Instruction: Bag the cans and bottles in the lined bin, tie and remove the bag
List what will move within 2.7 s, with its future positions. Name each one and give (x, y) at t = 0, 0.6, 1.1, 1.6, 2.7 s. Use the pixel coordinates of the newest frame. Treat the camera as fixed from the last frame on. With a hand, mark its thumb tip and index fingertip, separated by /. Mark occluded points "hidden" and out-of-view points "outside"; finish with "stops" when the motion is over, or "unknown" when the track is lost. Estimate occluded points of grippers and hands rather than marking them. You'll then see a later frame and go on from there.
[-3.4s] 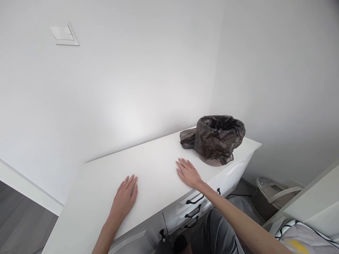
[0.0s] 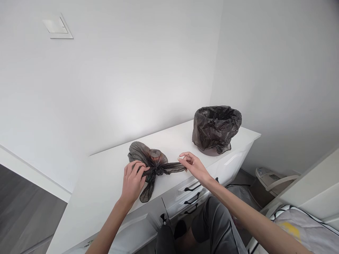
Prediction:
tied black trash bag with cans and bottles: (148, 159) (148, 161) (150, 161) (158, 165) (157, 168)
left hand: (142, 173)/(149, 170) (149, 172)/(149, 173) (145, 173)/(146, 173) (144, 179)/(149, 176) (146, 180)/(149, 179)
right hand: (179, 158)/(180, 158) (153, 190)/(156, 187) (159, 197)/(169, 207) (161, 190)/(164, 191) (165, 186)/(167, 190)

